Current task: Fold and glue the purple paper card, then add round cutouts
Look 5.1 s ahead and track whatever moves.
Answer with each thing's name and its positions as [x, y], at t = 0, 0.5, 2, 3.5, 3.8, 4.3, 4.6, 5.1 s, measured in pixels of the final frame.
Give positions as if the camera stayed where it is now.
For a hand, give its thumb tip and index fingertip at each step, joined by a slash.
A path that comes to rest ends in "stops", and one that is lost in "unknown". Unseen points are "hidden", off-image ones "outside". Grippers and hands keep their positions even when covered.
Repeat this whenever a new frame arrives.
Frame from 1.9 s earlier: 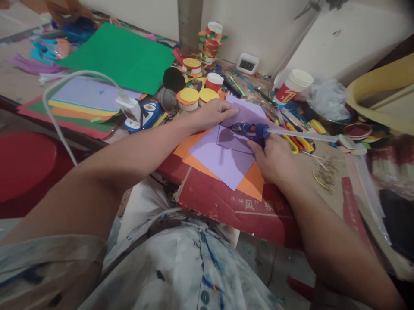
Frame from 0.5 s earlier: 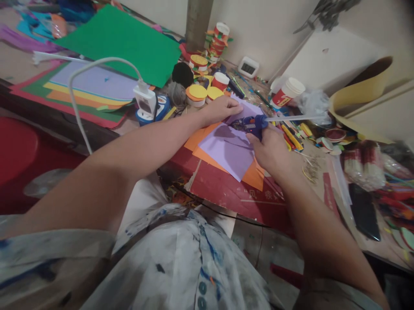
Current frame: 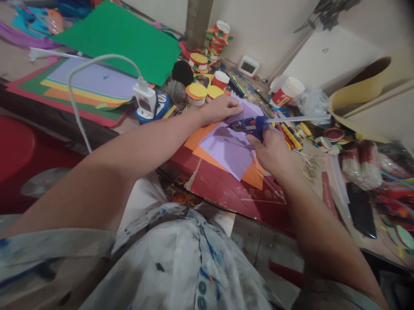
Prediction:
blue hot glue gun: [254, 126] [256, 133] [285, 139] hidden [288, 140] [274, 137] [284, 140] [265, 132]
folded purple paper card: [246, 112] [246, 116] [249, 122] [249, 121] [250, 120] [251, 119] [251, 120] [249, 115]
right hand: [247, 134]/[248, 133] [249, 141]/[250, 139] [275, 146]/[278, 145] unknown

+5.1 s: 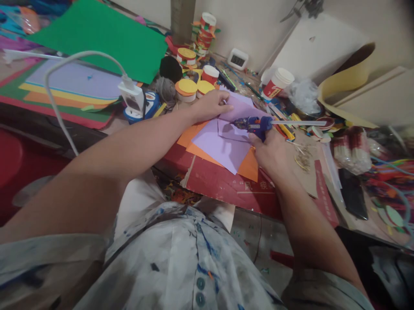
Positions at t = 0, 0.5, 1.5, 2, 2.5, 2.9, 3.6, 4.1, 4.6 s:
blue hot glue gun: [257, 125] [249, 124] [253, 127] [278, 137] [272, 133] [260, 132] [251, 125] [252, 130] [253, 133]
right hand: [249, 135]/[250, 131] [243, 132]/[245, 129] [250, 137]/[253, 131] [269, 144]/[274, 143] [262, 141]/[264, 136] [253, 141]/[255, 137] [244, 136]/[248, 130] [244, 140]/[248, 138] [245, 144]/[247, 141]

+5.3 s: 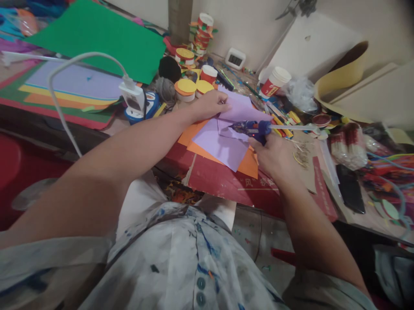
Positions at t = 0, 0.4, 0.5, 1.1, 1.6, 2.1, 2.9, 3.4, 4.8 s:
blue hot glue gun: [256, 129] [254, 128] [249, 124] [274, 131] [280, 135] [283, 134] [282, 138] [275, 134] [278, 133]
right hand: [250, 139]/[250, 136] [248, 137]/[249, 134] [245, 135]/[247, 132] [263, 138]/[268, 136] [270, 141]/[274, 140] [273, 142]/[277, 139] [272, 145]/[274, 142] [264, 141]/[266, 138] [263, 139]/[263, 137]

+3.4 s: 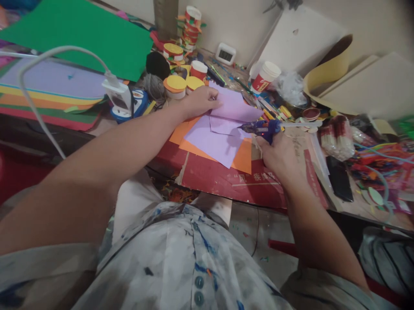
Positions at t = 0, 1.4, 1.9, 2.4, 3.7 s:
blue hot glue gun: [267, 129] [270, 128] [292, 139] [312, 148] [301, 155]
left hand: [220, 106]/[213, 107] [220, 107]/[213, 108] [220, 108]/[210, 106] [218, 116]/[216, 116] [226, 134]/[228, 114]

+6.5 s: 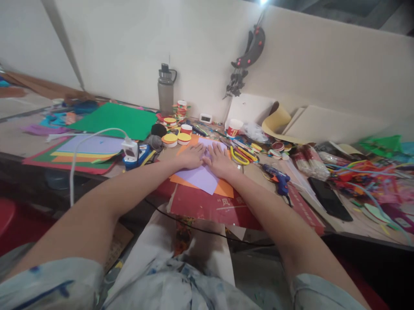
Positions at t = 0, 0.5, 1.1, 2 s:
left hand: [204, 159]/[205, 147] [204, 160]/[204, 148] [210, 164]/[209, 151] [206, 172]/[209, 167]
right hand: [202, 157]/[209, 146] [202, 156]/[207, 147] [206, 160]/[208, 150] [214, 171]/[213, 166]

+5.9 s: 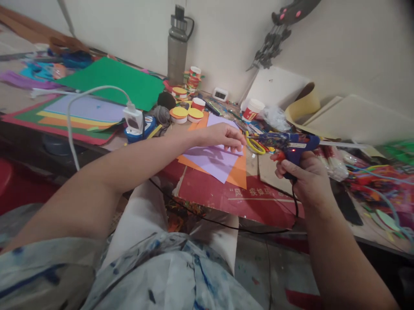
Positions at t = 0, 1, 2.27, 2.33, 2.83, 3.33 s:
blue hot glue gun: [295, 145] [290, 142] [267, 152] stops
left hand: [241, 148]/[246, 147] [228, 155]/[230, 151] [227, 143]/[227, 145] [227, 143]/[227, 146] [228, 145]/[227, 148] [219, 148]/[221, 148]
right hand: [278, 162]/[287, 158] [272, 157]/[282, 149] [260, 163]/[266, 158] [260, 164]/[266, 158] [256, 162]/[263, 159] [257, 163]/[264, 163]

